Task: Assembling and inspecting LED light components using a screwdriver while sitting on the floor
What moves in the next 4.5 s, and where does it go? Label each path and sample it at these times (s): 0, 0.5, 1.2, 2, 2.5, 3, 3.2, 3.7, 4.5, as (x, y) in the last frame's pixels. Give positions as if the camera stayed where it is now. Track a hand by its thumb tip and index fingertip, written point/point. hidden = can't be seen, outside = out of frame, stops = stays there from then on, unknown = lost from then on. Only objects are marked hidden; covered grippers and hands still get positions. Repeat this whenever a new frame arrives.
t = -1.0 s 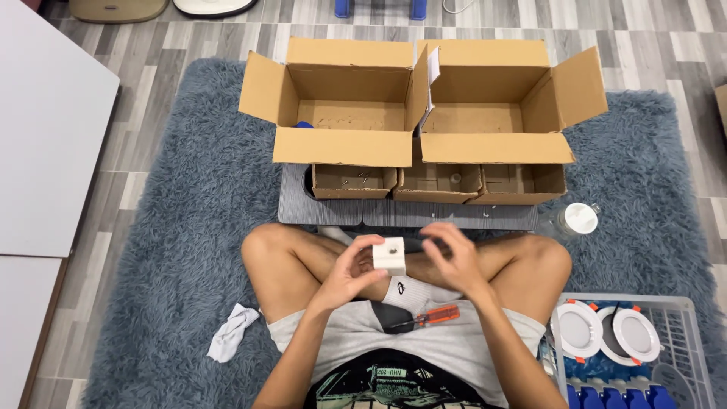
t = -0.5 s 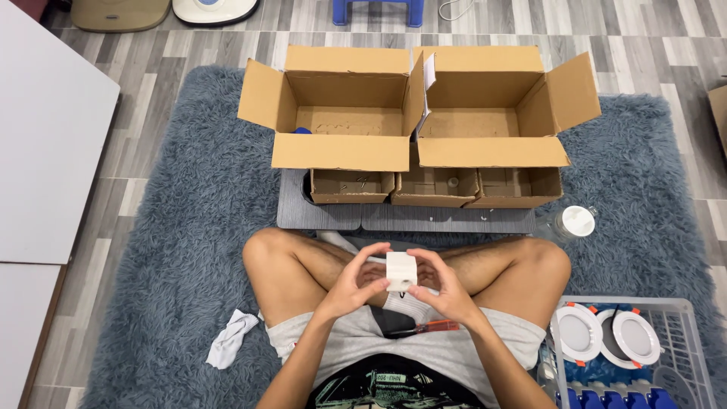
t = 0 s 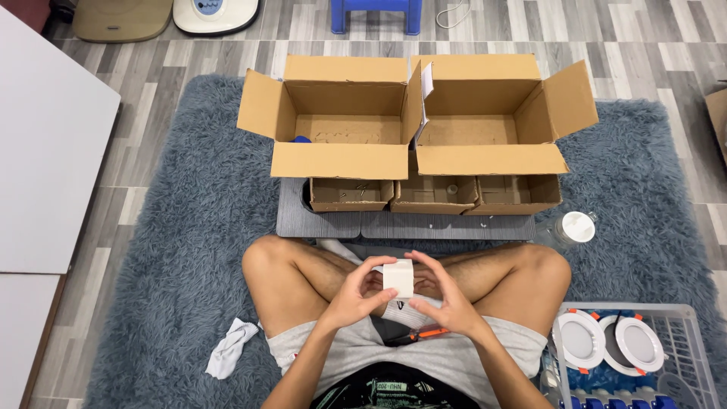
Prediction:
white plastic cube housing: (398, 279) (399, 280) (405, 277) (394, 276) (459, 118) (440, 112) hidden hidden hidden
left hand: (395, 293)/(394, 260) (390, 289)/(393, 259) (398, 302)/(396, 255) (383, 286)/(387, 254) (394, 297)/(393, 275) stops
right hand: (407, 303)/(411, 254) (410, 304)/(409, 262) (413, 304)/(413, 267) (405, 302)/(400, 268) (466, 135)/(485, 104) (434, 120)/(441, 103) (435, 121)/(444, 105) (430, 117)/(440, 104) (436, 119)/(455, 101)

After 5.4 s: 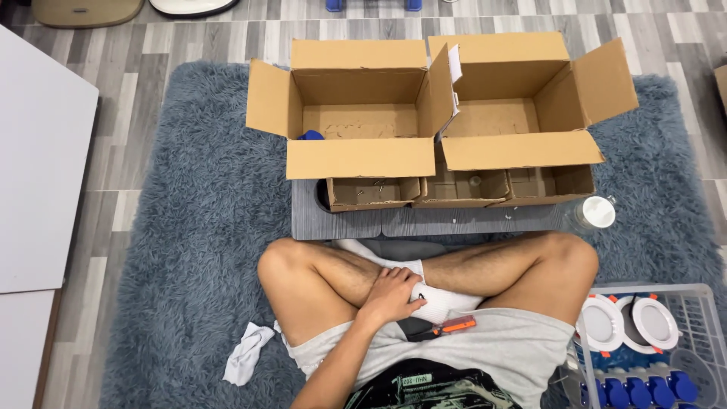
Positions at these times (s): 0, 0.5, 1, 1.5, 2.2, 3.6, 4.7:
white housing with blue cap: hidden hidden hidden (611, 275) (447, 256) (431, 230) (431, 238)
left hand: (423, 304)/(419, 279) (424, 305)/(420, 281) (425, 303)/(421, 279) (436, 296)/(436, 275) (450, 272)/(449, 243) (428, 232)/(432, 223) (429, 242)/(431, 231)

